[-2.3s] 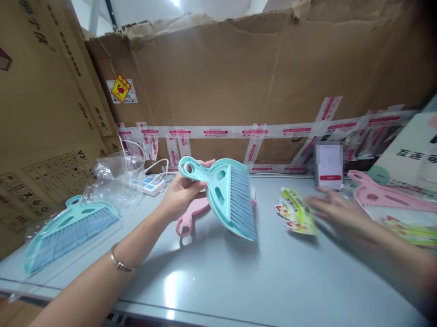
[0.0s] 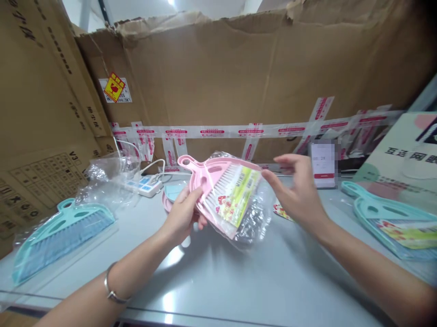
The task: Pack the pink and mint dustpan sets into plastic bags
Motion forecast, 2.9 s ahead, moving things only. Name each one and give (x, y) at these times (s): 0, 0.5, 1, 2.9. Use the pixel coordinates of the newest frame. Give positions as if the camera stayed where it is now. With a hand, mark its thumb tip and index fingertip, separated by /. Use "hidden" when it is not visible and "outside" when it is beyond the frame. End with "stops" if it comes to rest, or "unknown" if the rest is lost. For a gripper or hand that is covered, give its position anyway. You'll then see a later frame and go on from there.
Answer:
pink brush with white bristles: (215, 182) (222, 180) (222, 179) (214, 200)
yellow-green paper label: (238, 196) (239, 193) (241, 203) (324, 212)
clear plastic bag: (239, 202) (233, 197) (226, 191) (107, 191)
left hand: (206, 185)/(203, 194) (197, 185)/(201, 213) (196, 173)/(200, 177) (207, 188)/(210, 170)
right hand: (258, 175)/(264, 170) (238, 201)/(233, 199) (239, 206)/(243, 192) (308, 180)/(326, 167)

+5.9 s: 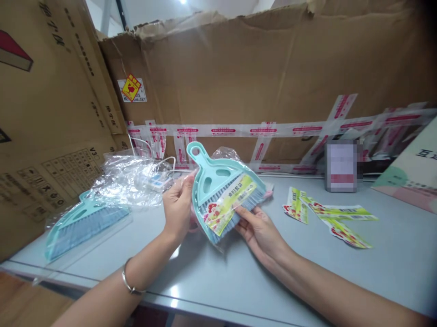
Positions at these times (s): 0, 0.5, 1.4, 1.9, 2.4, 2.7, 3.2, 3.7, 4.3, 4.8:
mint dustpan: (224, 193) (233, 192) (232, 204) (194, 184) (200, 187) (199, 185) (190, 173) (186, 245) (237, 205) (225, 208)
mint brush with blue bristles: (222, 186) (231, 186) (228, 197) (246, 186) stops
yellow-green paper label: (230, 203) (249, 192) (321, 206) stops
clear plastic bag: (225, 186) (121, 177) (131, 176) stops
left hand: (191, 174)/(197, 181) (156, 159)/(134, 144) (214, 191)/(211, 174) (205, 194)/(195, 194) (212, 198)/(197, 197) (202, 189)/(197, 195) (168, 169)/(166, 174) (159, 141)/(148, 166) (225, 187)/(222, 177) (212, 184)/(215, 190)
right hand: (234, 204)/(236, 197) (248, 197)/(247, 191) (232, 190)/(234, 185) (260, 189)/(249, 193) (266, 190)/(248, 186) (265, 190)/(250, 188) (272, 185)/(258, 181) (259, 180)/(251, 175) (252, 192)/(251, 190) (266, 183)/(264, 180)

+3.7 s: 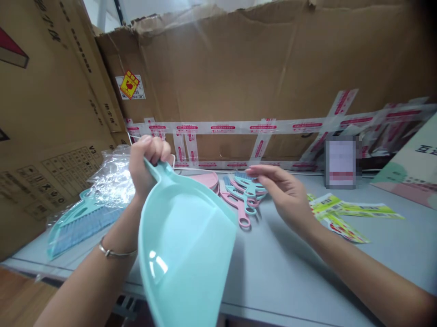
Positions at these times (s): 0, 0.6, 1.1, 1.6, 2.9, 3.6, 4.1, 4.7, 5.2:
mint dustpan: (186, 241) (237, 201) (225, 203) (225, 204) (216, 197) (226, 201) (229, 203) (232, 209) (226, 215)
mint brush with blue bristles: (246, 183) (246, 183) (246, 183) (255, 182) (234, 212) (225, 201) (228, 202) (230, 205) (224, 209)
left hand: (157, 137)/(147, 163) (224, 184)/(221, 174) (211, 181)/(214, 188) (211, 181)/(214, 183) (211, 185)/(215, 185) (212, 185)/(221, 195) (225, 199)/(224, 189) (223, 194)/(223, 193) (225, 181)/(226, 190)
right hand: (258, 176)/(250, 171) (251, 189)/(251, 187) (265, 180)/(263, 177) (266, 190)/(258, 189) (245, 193)/(241, 191) (237, 193)/(236, 176) (239, 188)/(248, 171) (240, 191)/(239, 196) (236, 196)/(234, 199)

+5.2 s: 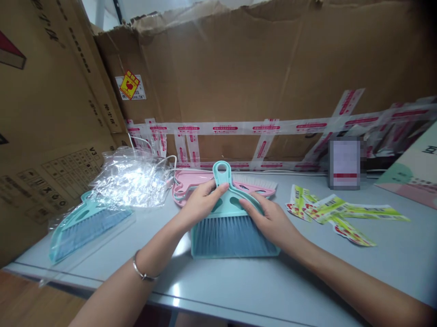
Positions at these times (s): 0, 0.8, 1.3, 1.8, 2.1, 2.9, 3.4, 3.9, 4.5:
mint dustpan: (231, 219) (232, 213) (232, 214) (232, 214) (229, 210) (230, 202) (246, 199) (250, 198) (243, 212)
mint brush with blue bristles: (229, 214) (230, 208) (231, 211) (231, 209) (228, 206) (228, 197) (243, 193) (247, 192) (239, 207)
yellow-green paper label: (326, 207) (326, 207) (326, 207) (299, 236) (264, 273) (231, 210) (247, 203) (252, 201) (248, 216)
clear plastic bag: (132, 178) (132, 178) (132, 178) (132, 178) (132, 178) (132, 178) (132, 178) (135, 173) (189, 137)
left hand: (230, 184)/(230, 193) (226, 201)/(225, 193) (228, 205)/(227, 197) (228, 204)/(226, 196) (227, 202)/(223, 195) (225, 206)/(217, 190) (207, 181)/(197, 166) (157, 181)/(143, 175) (187, 175)/(179, 147)
right hand: (241, 199)/(239, 202) (244, 202)/(239, 192) (335, 187)/(349, 195) unknown

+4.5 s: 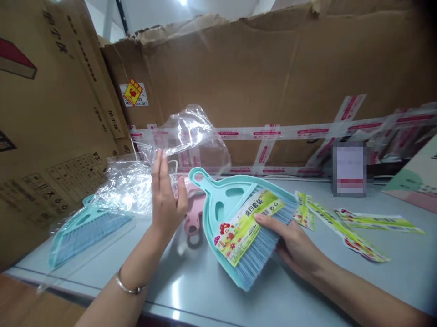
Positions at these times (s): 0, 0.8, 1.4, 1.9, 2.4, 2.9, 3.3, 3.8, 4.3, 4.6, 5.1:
mint dustpan: (242, 219) (243, 229) (254, 202) (251, 199) (242, 208) (242, 202) (237, 202) (241, 209) (235, 209) (235, 205) (238, 191)
mint brush with blue bristles: (239, 213) (239, 225) (251, 196) (249, 194) (240, 203) (239, 196) (235, 197) (239, 204) (234, 203) (234, 201) (236, 186)
yellow-green paper label: (247, 224) (247, 234) (253, 206) (253, 206) (246, 217) (242, 206) (238, 206) (238, 214) (233, 206) (234, 201) (233, 194)
clear plastic bag: (188, 144) (202, 173) (218, 172) (220, 165) (230, 170) (233, 174) (234, 175) (238, 187) (234, 194) (236, 197) (238, 191)
left hand: (186, 181)/(177, 153) (194, 197)/(197, 168) (219, 224)/(235, 190) (186, 181)/(183, 176) (206, 183)/(216, 183) (233, 218)/(223, 191) (228, 215)/(218, 185) (229, 219)/(221, 193) (221, 201)/(214, 191) (230, 225)/(213, 186) (223, 206)/(217, 195)
right hand: (255, 212)/(250, 195) (252, 216)/(245, 206) (257, 204)/(259, 190) (257, 205)/(256, 190) (254, 211)/(250, 198) (258, 203)/(252, 200) (269, 191)/(279, 194) (257, 203)/(254, 195) (255, 216)/(246, 201) (255, 207)/(251, 207) (254, 211)/(250, 206)

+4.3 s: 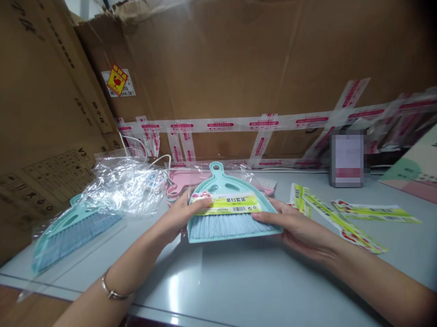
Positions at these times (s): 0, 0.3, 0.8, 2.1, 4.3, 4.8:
mint dustpan: (229, 205) (229, 202) (231, 187) (238, 183) outside outside
mint brush with blue bristles: (227, 200) (228, 197) (229, 182) (236, 178) outside outside
yellow-green paper label: (226, 203) (227, 198) (227, 190) (233, 188) hidden hidden
clear plastic bag: (227, 191) (229, 193) (231, 186) (237, 183) (433, 228) (433, 228)
left hand: (213, 198)/(207, 187) (223, 224)/(206, 182) (216, 204)/(211, 192) (218, 204)/(217, 186) (182, 196)/(178, 191) (175, 182)/(170, 185)
right hand: (250, 213)/(241, 196) (250, 203)/(245, 203) (249, 208)/(245, 202) (256, 196)/(250, 190) unknown

